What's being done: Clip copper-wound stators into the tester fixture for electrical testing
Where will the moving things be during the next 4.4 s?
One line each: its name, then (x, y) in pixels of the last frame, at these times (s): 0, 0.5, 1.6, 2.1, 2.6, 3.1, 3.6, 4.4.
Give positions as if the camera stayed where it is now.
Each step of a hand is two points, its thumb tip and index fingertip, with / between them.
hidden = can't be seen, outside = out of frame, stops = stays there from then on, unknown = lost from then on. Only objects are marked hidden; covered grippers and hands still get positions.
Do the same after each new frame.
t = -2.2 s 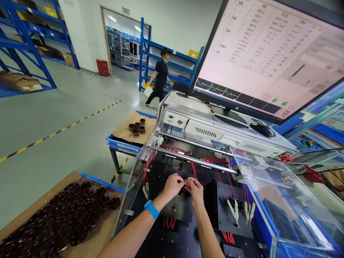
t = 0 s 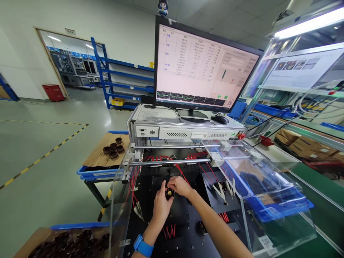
right hand: (169, 186)/(168, 189) (169, 187)/(169, 190) (171, 189)/(171, 191) (168, 189)/(168, 186) (167, 191)/(168, 185) (173, 197)/(174, 201) (181, 202)/(179, 204) (186, 196)/(191, 189)

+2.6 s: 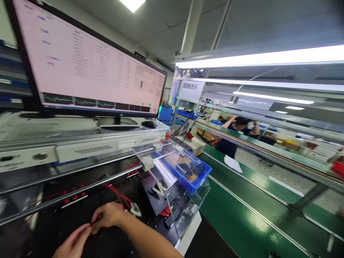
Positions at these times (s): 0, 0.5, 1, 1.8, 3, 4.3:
white test clip with red leads: (132, 211) (132, 211) (132, 211) (128, 219) (115, 229) (107, 235)
white test clip with red leads: (137, 210) (137, 210) (137, 210) (131, 216) (120, 231) (116, 228)
left hand: (91, 228)/(91, 227) (91, 230)/(94, 230) (82, 241)/(91, 232) (105, 249)/(109, 250) (105, 246)/(110, 244) outside
right hand: (90, 234)/(92, 223) (101, 237)/(103, 242) (114, 235)/(112, 240) (122, 221)/(130, 209) (110, 213)/(113, 216) (121, 213)/(125, 207)

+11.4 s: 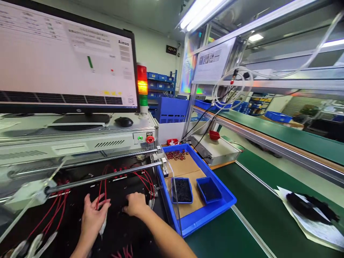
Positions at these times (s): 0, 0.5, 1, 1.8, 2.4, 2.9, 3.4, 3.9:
copper-wound stator: hidden outside outside outside (125, 206) (128, 210) stops
white test clip with red leads: (103, 226) outside stops
left hand: (110, 199)/(92, 191) outside outside outside (130, 211)/(129, 206) (128, 202)/(128, 204) (125, 203)/(127, 204) (127, 202)/(129, 203)

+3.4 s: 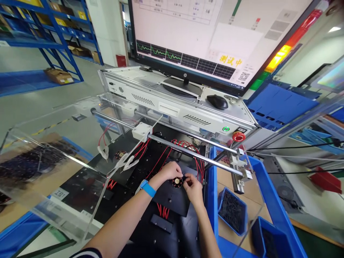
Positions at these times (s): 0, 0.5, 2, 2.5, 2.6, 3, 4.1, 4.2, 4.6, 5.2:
left hand: (182, 176)/(181, 177) (182, 176)/(182, 177) (182, 174)/(182, 177) (183, 179)/(181, 175) (179, 186)/(178, 171) (176, 187)/(177, 169) (176, 181)/(178, 180) (175, 180)/(178, 180) (175, 179)/(177, 180) (172, 184)/(170, 190)
right hand: (185, 182)/(184, 176) (188, 170)/(190, 167) (187, 173)/(185, 170) (187, 174)/(184, 173) (186, 173)/(183, 172) (180, 174)/(175, 175) (181, 180)/(180, 181) (181, 181)/(180, 181) (181, 180)/(180, 182) (182, 181)/(183, 186)

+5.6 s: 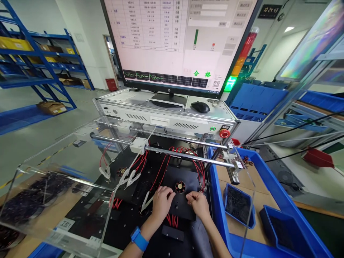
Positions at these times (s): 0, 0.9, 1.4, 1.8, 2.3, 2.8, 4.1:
white test clip with red leads: (146, 202) (146, 202) (146, 202) (146, 202) (146, 202) (146, 202) (161, 194)
white test clip with red leads: hidden (201, 203) (196, 193) (193, 192) (193, 187) stops
white test clip with red leads: hidden (203, 212) (196, 202) (192, 201) (193, 199) stops
left hand: (174, 192)/(174, 194) (184, 199)/(186, 202) (186, 199)/(189, 200) (186, 199)/(189, 200) (186, 197)/(188, 199) (184, 200)/(186, 201) (164, 191)/(157, 180)
right hand: (187, 195)/(187, 202) (199, 194)/(199, 188) (194, 184)/(195, 184) (192, 182)/(194, 183) (198, 185)/(201, 188) stops

